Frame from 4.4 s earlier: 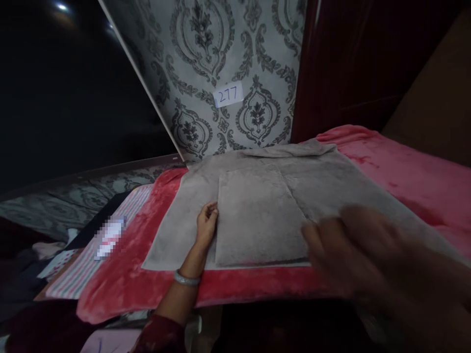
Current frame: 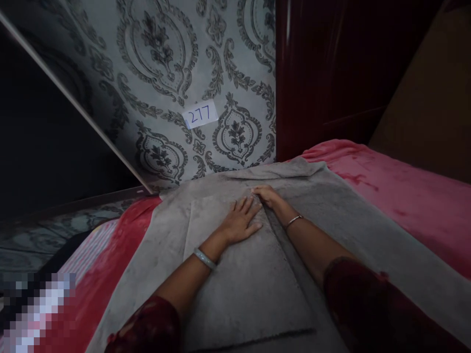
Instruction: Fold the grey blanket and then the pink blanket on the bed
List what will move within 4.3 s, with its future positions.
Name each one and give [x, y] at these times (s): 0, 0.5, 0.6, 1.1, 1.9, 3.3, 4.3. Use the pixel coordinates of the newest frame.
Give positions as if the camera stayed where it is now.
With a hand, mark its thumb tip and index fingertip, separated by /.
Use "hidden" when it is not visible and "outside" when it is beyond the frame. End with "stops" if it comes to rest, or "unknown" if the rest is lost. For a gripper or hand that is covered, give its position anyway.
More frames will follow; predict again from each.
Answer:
left hand: [262, 228]/[262, 207] outside/[323, 334] [267, 255]/[278, 237] [249, 212]/[244, 196] [248, 213]/[246, 196] outside/[315, 327] unknown

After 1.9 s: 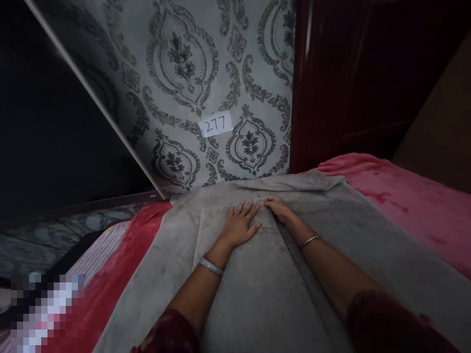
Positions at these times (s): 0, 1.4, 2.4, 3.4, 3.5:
left hand: [260, 225]/[258, 207] outside unknown

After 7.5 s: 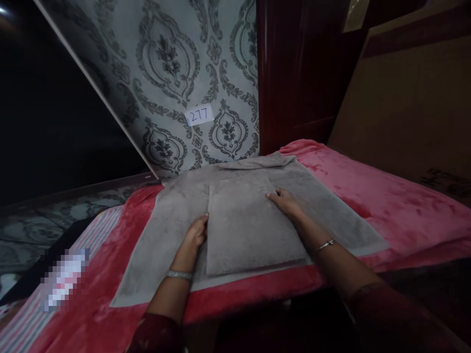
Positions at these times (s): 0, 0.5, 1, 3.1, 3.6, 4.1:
left hand: [212, 215]/[216, 214] [216, 211]/[219, 215] [220, 216]/[219, 214] [215, 187]/[214, 188] unknown
right hand: [266, 196]/[266, 199] [268, 201]/[268, 205] [267, 204]/[272, 204] [263, 185]/[266, 189] unknown

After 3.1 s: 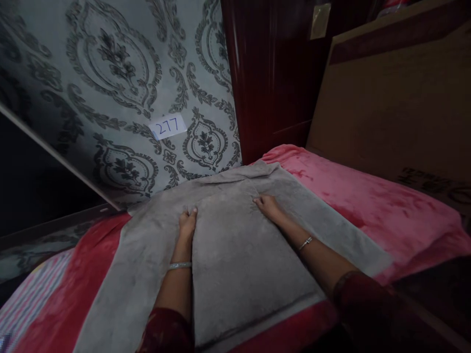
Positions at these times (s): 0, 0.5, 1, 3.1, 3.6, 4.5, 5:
small folded grey blanket: [239, 253] [242, 252] [246, 250] [244, 254] [245, 252] [258, 254] hidden

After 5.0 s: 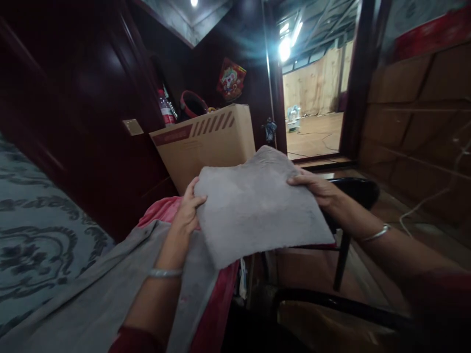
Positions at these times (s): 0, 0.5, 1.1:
small folded grey blanket: [258, 208] [308, 194] [314, 197]
left hand: [208, 198]/[200, 178] [260, 186]/[255, 174] [265, 181]/[265, 177]
right hand: [289, 185]/[278, 171] [338, 177]/[335, 171] [346, 176]/[348, 165]

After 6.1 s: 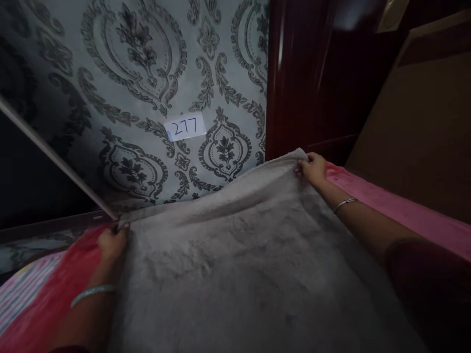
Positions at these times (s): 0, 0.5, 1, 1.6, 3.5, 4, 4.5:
large grey blanket: [247, 270] [234, 271] [246, 278] [248, 280] [258, 295] [268, 296] [265, 292]
left hand: [127, 227]/[126, 227] [131, 231]/[126, 234] [158, 227]/[151, 220] unknown
right hand: [292, 163]/[293, 160] [284, 177]/[284, 172] [313, 198]/[316, 194] [332, 198]/[333, 200] unknown

